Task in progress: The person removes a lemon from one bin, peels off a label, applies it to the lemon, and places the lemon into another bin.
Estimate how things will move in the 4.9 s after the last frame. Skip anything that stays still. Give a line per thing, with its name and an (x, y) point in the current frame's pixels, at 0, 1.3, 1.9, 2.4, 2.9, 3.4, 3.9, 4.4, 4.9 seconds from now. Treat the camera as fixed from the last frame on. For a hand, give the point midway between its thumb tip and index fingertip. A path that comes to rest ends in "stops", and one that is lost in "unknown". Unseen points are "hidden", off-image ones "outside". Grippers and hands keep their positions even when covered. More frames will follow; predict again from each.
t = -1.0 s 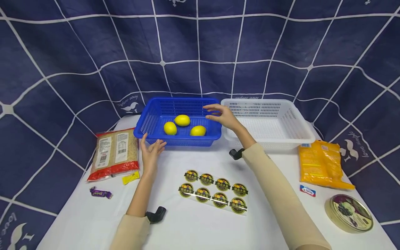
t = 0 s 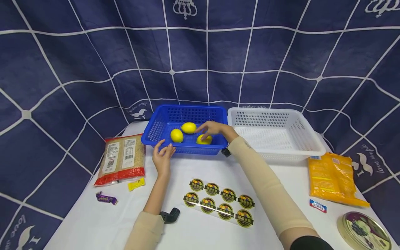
yellow lemon: (204, 140) (207, 126) (232, 152) (232, 170) (233, 172) (233, 171) stops
left hand: (164, 143) (164, 142) (164, 142) (164, 141) (164, 141) (165, 141) (165, 141) (165, 141) (185, 168)
right hand: (195, 137) (200, 126) (225, 153) (227, 170) (227, 172) (227, 171) (228, 170) (228, 168) (219, 184)

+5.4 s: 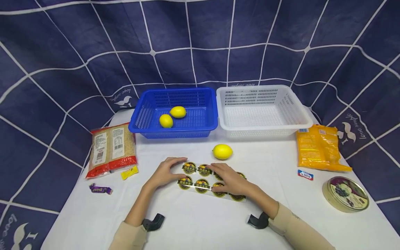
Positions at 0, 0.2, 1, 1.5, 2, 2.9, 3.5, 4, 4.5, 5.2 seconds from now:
round black and gold label: (189, 167) (189, 172) (188, 167) (189, 167) (190, 166) (228, 138) (230, 147) (223, 151) stops
left hand: (184, 169) (183, 170) (179, 166) (180, 166) (180, 166) (199, 148) (218, 151) stops
right hand: (206, 180) (205, 180) (188, 163) (187, 162) (190, 162) (230, 133) (232, 142) (225, 147) stops

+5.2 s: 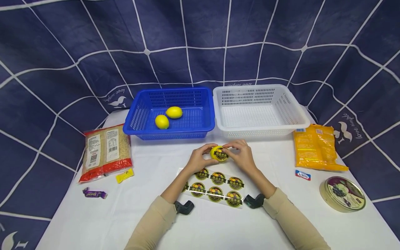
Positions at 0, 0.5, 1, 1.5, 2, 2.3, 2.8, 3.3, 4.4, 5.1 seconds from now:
yellow lemon: (219, 153) (219, 153) (219, 153) (219, 153) (219, 154) (218, 154) (217, 154) (218, 155) (217, 153) (230, 116)
round black and gold label: (221, 153) (221, 152) (221, 153) (219, 153) (219, 153) (219, 153) (217, 154) (217, 154) (217, 153) (227, 116)
left hand: (216, 155) (216, 155) (215, 155) (215, 154) (215, 155) (216, 155) (216, 156) (215, 156) (214, 155) (225, 116)
right hand: (222, 149) (221, 154) (221, 155) (221, 155) (221, 155) (221, 155) (221, 155) (249, 136) (281, 123) (281, 123)

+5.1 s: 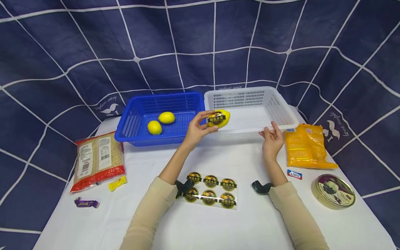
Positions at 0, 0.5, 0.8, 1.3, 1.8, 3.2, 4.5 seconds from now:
yellow lemon: (219, 119) (223, 107) (239, 92) (238, 107) (241, 113) (249, 116) (246, 115)
round black and gold label: (216, 119) (223, 107) (241, 93) (240, 106) (243, 112) (250, 114) (248, 113)
left hand: (214, 120) (221, 107) (239, 92) (238, 105) (243, 110) (249, 114) (219, 105)

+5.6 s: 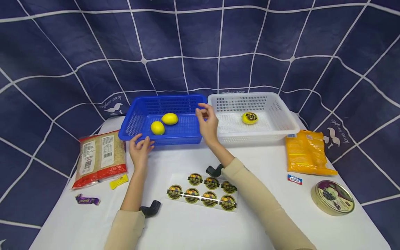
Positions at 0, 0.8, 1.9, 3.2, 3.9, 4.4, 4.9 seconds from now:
yellow lemon: (157, 128) (157, 128) (156, 130) (206, 152) (209, 162) stops
right hand: (195, 106) (149, 115) (149, 130) (202, 154) (205, 163) (206, 162) (207, 159)

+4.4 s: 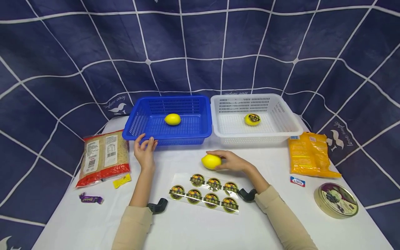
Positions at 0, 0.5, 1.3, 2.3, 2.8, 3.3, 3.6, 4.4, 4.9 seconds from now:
left hand: (143, 136) (143, 136) (146, 140) (181, 175) (182, 175) stops
right hand: (209, 162) (210, 159) (217, 152) (219, 182) (205, 178) (199, 179) stops

